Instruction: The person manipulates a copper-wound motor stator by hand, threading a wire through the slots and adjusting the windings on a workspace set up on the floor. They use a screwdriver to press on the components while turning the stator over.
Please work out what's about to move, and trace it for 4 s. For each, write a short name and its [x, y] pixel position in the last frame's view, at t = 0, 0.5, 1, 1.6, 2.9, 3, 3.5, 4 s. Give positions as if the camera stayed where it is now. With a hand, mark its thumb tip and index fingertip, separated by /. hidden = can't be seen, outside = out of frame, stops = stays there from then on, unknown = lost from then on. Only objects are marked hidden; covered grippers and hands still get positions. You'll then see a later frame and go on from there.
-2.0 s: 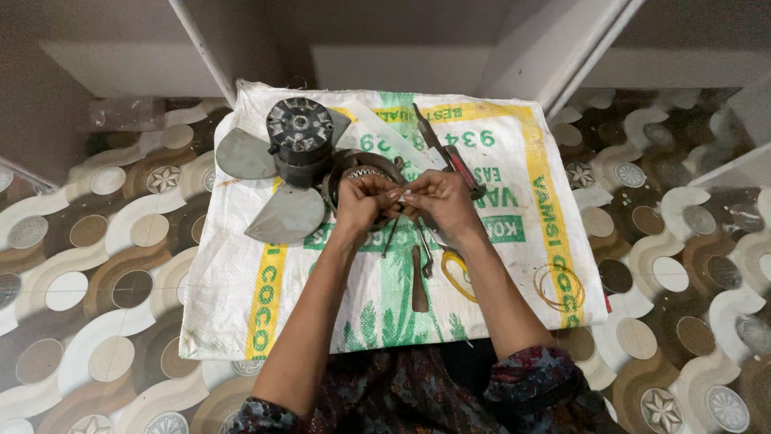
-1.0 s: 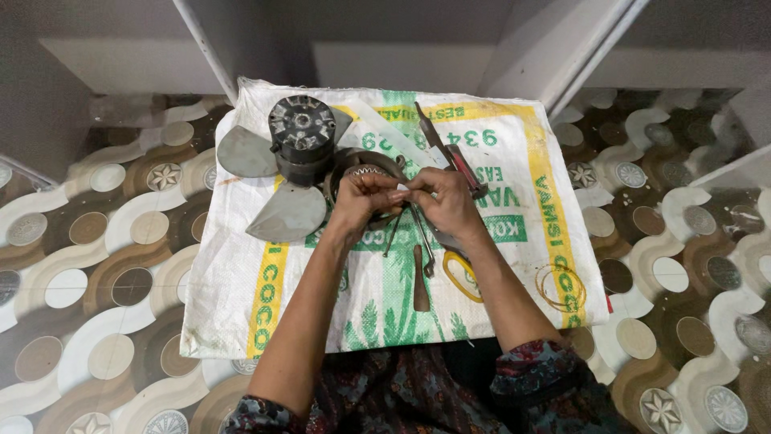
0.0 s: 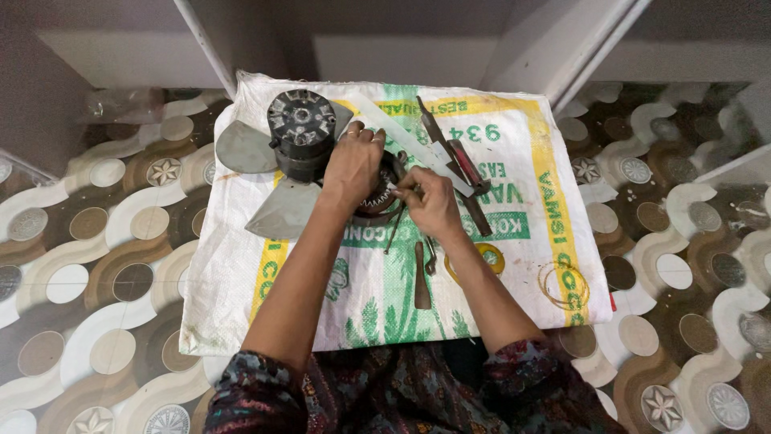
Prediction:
round slotted metal motor stator: [372, 187] [386, 194] [393, 195] [395, 198] [384, 190] stops
left hand: [369, 156]/[374, 139] [404, 169]/[406, 136] [413, 163]/[414, 153] [419, 154]/[420, 150] [417, 159]/[401, 154] [417, 153]/[400, 149] stops
right hand: [403, 192]/[401, 191] [413, 203]/[410, 201] [425, 206]/[425, 203] [425, 206]/[422, 203] [411, 204]/[404, 198] [414, 204]/[408, 199] [414, 202]/[414, 199] [405, 207]/[408, 194]

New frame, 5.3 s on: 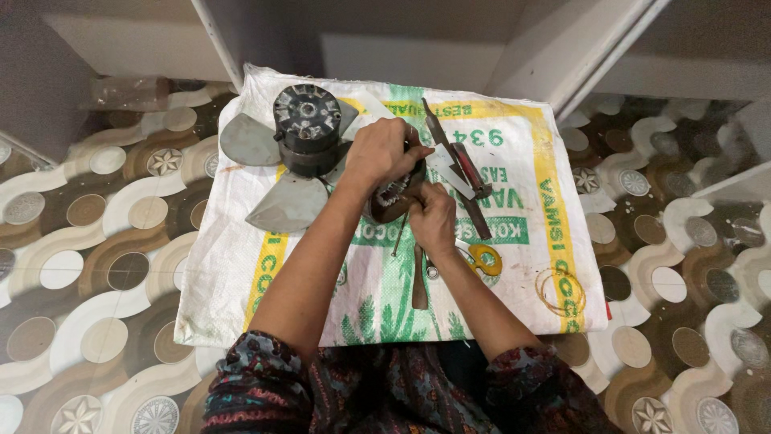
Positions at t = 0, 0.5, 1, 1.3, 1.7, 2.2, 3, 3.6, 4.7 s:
left hand: [429, 152]/[414, 151] [425, 146]/[411, 143] [427, 149]/[413, 149] [427, 149]/[413, 146] [424, 164]/[391, 133] [415, 162]/[401, 164] [414, 162]/[409, 164] stops

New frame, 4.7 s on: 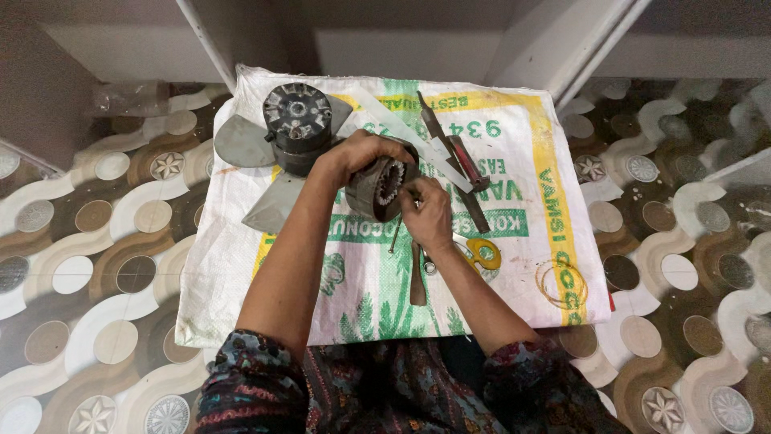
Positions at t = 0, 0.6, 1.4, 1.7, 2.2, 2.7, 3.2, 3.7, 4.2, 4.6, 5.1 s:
long thin metal rod: [396, 234] [396, 234] [396, 234] [396, 234] [396, 234] [396, 234] [396, 234] [396, 234] [396, 234] [387, 234] [394, 215]
left hand: [403, 162]/[404, 161] [409, 159]/[398, 157] [409, 160]/[401, 157] [407, 162]/[406, 156] [413, 174]/[398, 148] [419, 152]/[407, 151] [415, 153]/[400, 150] [416, 155]/[402, 152] [406, 137]/[390, 143] [397, 137]/[373, 146] [393, 131]/[367, 127]
right hand: [403, 191]/[406, 191] [403, 190]/[411, 186] [402, 190]/[408, 183] [402, 191]/[407, 187] [416, 181]/[450, 161] [395, 204]/[412, 158] [391, 213]/[407, 161] [397, 208]/[408, 163] [413, 188]/[432, 150] [382, 233]/[400, 230] [428, 221]/[430, 221]

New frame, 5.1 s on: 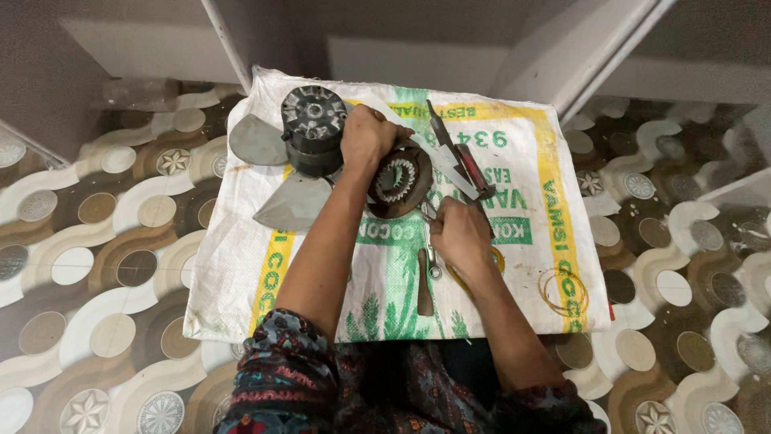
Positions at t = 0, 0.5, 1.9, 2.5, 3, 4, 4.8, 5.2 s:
long thin metal rod: [406, 214] [415, 194] [404, 191] [404, 191] [404, 192] [401, 203] [399, 195] [405, 195]
right hand: [439, 220]/[441, 220] [439, 207]/[432, 198] [415, 205]/[407, 193] [423, 211]/[413, 195] [421, 210]/[409, 201] [420, 218]/[409, 206] [411, 209]/[404, 200] [408, 214]/[401, 205]

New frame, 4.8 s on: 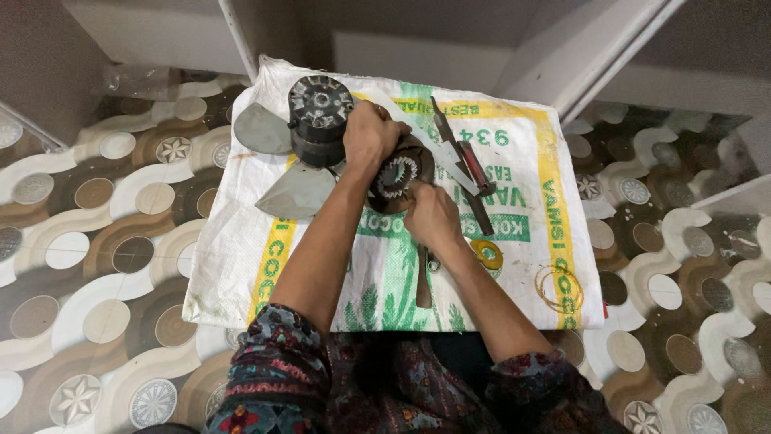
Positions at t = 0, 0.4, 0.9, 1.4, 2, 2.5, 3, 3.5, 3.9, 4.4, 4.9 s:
long thin metal rod: [406, 189] [413, 189] [421, 190] [410, 201] [406, 199] [408, 195] [409, 191] [410, 187] [415, 187] [422, 187] [430, 186]
right hand: [417, 204]/[411, 195] [414, 209]/[407, 200] [437, 208]/[433, 202] [421, 211]/[422, 200] [420, 210]/[419, 198] [407, 200]/[411, 194] [413, 206]/[408, 207] [418, 222]/[414, 213] [424, 215]/[409, 202] [438, 201]/[435, 203] [448, 194]/[451, 195]

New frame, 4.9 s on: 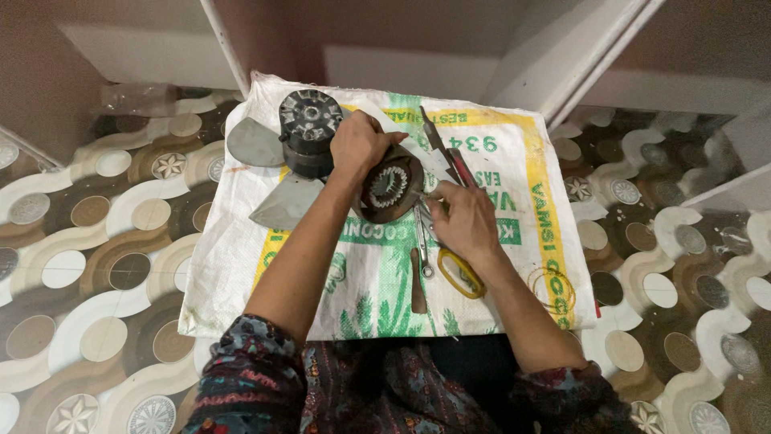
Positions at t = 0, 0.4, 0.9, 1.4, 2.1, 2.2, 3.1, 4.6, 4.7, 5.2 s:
left hand: [407, 139]/[381, 142] [425, 167]/[410, 150] [420, 162]/[415, 130] [428, 146]/[403, 139] [428, 157]/[412, 145] stops
right hand: [436, 200]/[439, 201] [433, 203]/[433, 201] [426, 190]/[425, 193] [430, 192]/[437, 197] [414, 188]/[415, 190] [418, 194]/[418, 194] [414, 208]/[416, 205] [397, 220]/[394, 213] [402, 214]/[399, 210] [419, 211]/[422, 206]

